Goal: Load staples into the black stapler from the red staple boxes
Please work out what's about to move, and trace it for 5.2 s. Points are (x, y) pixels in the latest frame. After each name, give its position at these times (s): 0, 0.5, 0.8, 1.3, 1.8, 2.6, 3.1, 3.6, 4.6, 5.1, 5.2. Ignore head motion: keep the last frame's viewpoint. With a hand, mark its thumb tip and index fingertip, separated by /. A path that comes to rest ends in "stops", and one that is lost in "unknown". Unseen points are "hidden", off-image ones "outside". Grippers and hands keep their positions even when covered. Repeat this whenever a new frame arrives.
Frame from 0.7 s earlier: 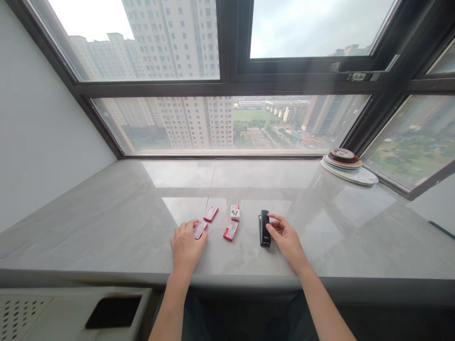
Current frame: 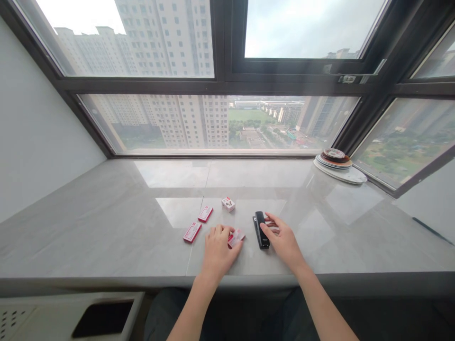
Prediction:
black stapler: (262, 229) (235, 227) (249, 223) (253, 223) (253, 223) (253, 223) (253, 223) (253, 223) (241, 222) (244, 225) (245, 226)
red staple box: (237, 239) (244, 242) (249, 244) (244, 246) (245, 244) (236, 245) (241, 245) (241, 243) (231, 246) (203, 232) (206, 229)
left hand: (239, 239)/(235, 231) (245, 255)/(242, 232) (238, 254)/(236, 232) (243, 255)/(241, 241) (236, 253)/(237, 236) (236, 253)/(237, 230) (235, 253)/(233, 241) (233, 238)/(234, 242) (233, 248)/(234, 241) (209, 231)/(205, 214) (212, 229)/(206, 210)
right hand: (264, 226)/(264, 214) (231, 226)/(229, 220) (273, 209)/(267, 208) (253, 239)/(258, 252) (248, 229)/(246, 228) (229, 225)/(230, 226) (250, 244)/(251, 248) (259, 239)/(264, 245) (239, 225)/(242, 222) (242, 225)/(241, 220) (243, 225)/(241, 220)

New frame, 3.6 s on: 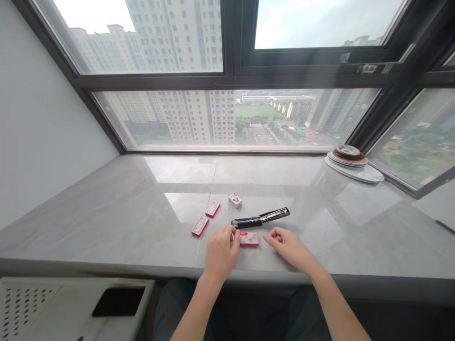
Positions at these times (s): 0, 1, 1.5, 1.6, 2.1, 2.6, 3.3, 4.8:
black stapler: (259, 219) (248, 218) (252, 221) (253, 222) (258, 225) (257, 217) (258, 225) (199, 211)
red staple box: (248, 239) (238, 241) (211, 226) (213, 223) hidden hidden hidden hidden
red staple box: (213, 208) (213, 208) (212, 208) (214, 208) (227, 203) (232, 205) hidden hidden
small white patterned box: (235, 200) (235, 200) (235, 200) (235, 200) (235, 200) (235, 200) (238, 208) (192, 202)
left hand: (240, 233)/(241, 237) (240, 243)/(241, 237) (216, 226)/(213, 209) (219, 223)/(214, 204) (238, 215)/(237, 205) (241, 218)/(241, 203) (242, 223)/(234, 206) (191, 212)/(195, 202)
right hand: (267, 236)/(272, 242) (246, 221)/(250, 218) (249, 220)/(249, 216) (250, 221)/(248, 216) (257, 221)/(255, 225) (258, 215)/(259, 212) (242, 216)/(239, 204) (201, 228)/(202, 214)

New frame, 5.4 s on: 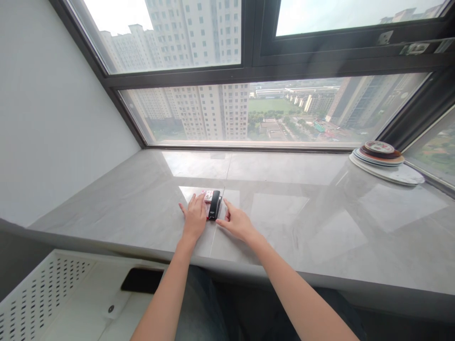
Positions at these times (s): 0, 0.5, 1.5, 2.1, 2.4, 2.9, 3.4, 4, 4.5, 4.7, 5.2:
black stapler: (214, 206) (215, 205) (215, 205) (215, 205) (215, 205) (215, 205) (215, 205) (215, 205) (215, 205) (228, 206) (257, 210)
left hand: (201, 204)/(207, 194) (261, 231)/(258, 213) (260, 232)/(258, 213) unknown
right hand: (219, 220)/(224, 200) (278, 234)/(281, 216) (272, 231)/(278, 213) unknown

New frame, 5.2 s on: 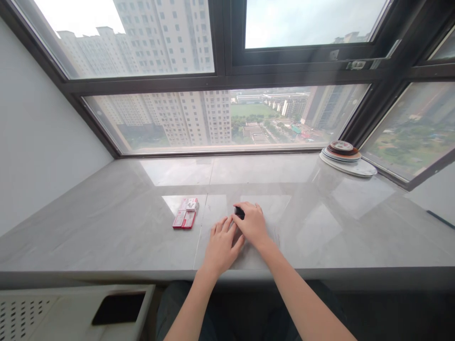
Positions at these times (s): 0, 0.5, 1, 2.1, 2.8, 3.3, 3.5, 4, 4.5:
black stapler: (240, 214) (256, 211) stops
red staple box: (188, 221) (188, 221) (191, 222) (251, 231) (242, 235) (255, 235) stops
left hand: (242, 236)/(243, 221) (241, 231)/(239, 215) (200, 230)/(194, 221) (243, 241)/(244, 225) (242, 242)/(242, 215) (243, 241)/(243, 219) (244, 241)/(244, 219) (244, 242)/(244, 221) (239, 232)/(240, 223)
right hand: (237, 214)/(234, 207) (281, 201)/(274, 199) (274, 233)/(271, 227) (264, 225)/(268, 226) (248, 234)/(247, 238) (267, 233)/(269, 235) (266, 231)/(266, 232) (256, 231)/(255, 233) (267, 243)/(262, 232)

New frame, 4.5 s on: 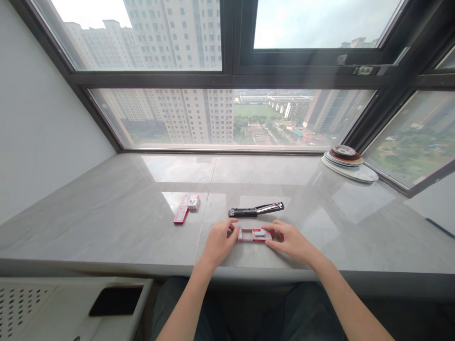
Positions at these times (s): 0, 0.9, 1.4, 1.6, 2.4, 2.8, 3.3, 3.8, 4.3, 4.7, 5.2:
black stapler: (255, 210) (261, 221) (261, 222) (261, 221) (249, 220) (253, 216) (266, 228) (255, 227) stops
red staple box: (257, 235) (253, 238) (253, 238) (253, 238) (253, 238) (253, 238) (241, 233) (250, 241) stops
red staple box: (181, 216) (181, 216) (181, 216) (181, 216) (181, 216) (181, 216) (181, 216) (181, 216) (210, 230) (246, 233) (246, 234)
left hand: (240, 229)/(242, 222) (241, 230)/(239, 223) (241, 231)/(240, 223) (242, 231)/(240, 223) (241, 230)/(240, 222) (232, 231)/(242, 216) (238, 245)/(248, 221) (237, 227)/(234, 213) (213, 237)/(209, 220) (247, 245)/(251, 224) (211, 205)/(215, 196)
right hand: (268, 242)/(262, 231) (250, 227)/(248, 227) (250, 224)/(249, 222) (248, 228)/(247, 228) (251, 221)/(252, 217) (255, 216)/(255, 215) (266, 222)/(259, 221) (257, 223)/(256, 218) stops

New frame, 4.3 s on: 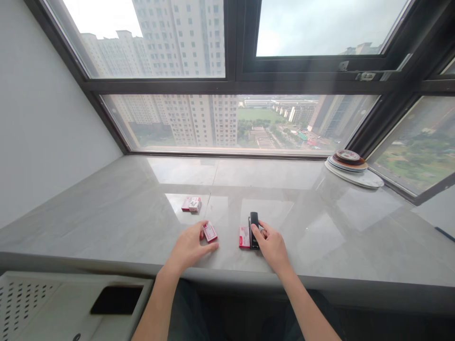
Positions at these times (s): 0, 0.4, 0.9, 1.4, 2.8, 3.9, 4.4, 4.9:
black stapler: (255, 230) (255, 230) (254, 231) (254, 230) (255, 233) (282, 225) (334, 218) (334, 218)
red staple box: (210, 232) (245, 236) (245, 237) (245, 237) hidden hidden hidden hidden
red staple box: (186, 205) (186, 205) (186, 205) (185, 215) (246, 236) (274, 229) (329, 223) (326, 223)
small white patterned box: (195, 204) (195, 204) (195, 204) (195, 204) (204, 206) (271, 214) (316, 206) (315, 209)
left hand: (213, 239)/(209, 222) (246, 248)/(250, 228) (211, 208)/(215, 198) (187, 222)/(187, 209) (207, 199)/(207, 201) (270, 214)/(266, 212) (321, 206)/(309, 201) (291, 226)/(287, 214)
right hand: (256, 226)/(256, 223) (255, 226)/(255, 225) (256, 226)/(256, 223) (255, 226)/(255, 224) (249, 255)/(254, 224) (279, 243)/(276, 234) (330, 233)/(329, 233) unknown

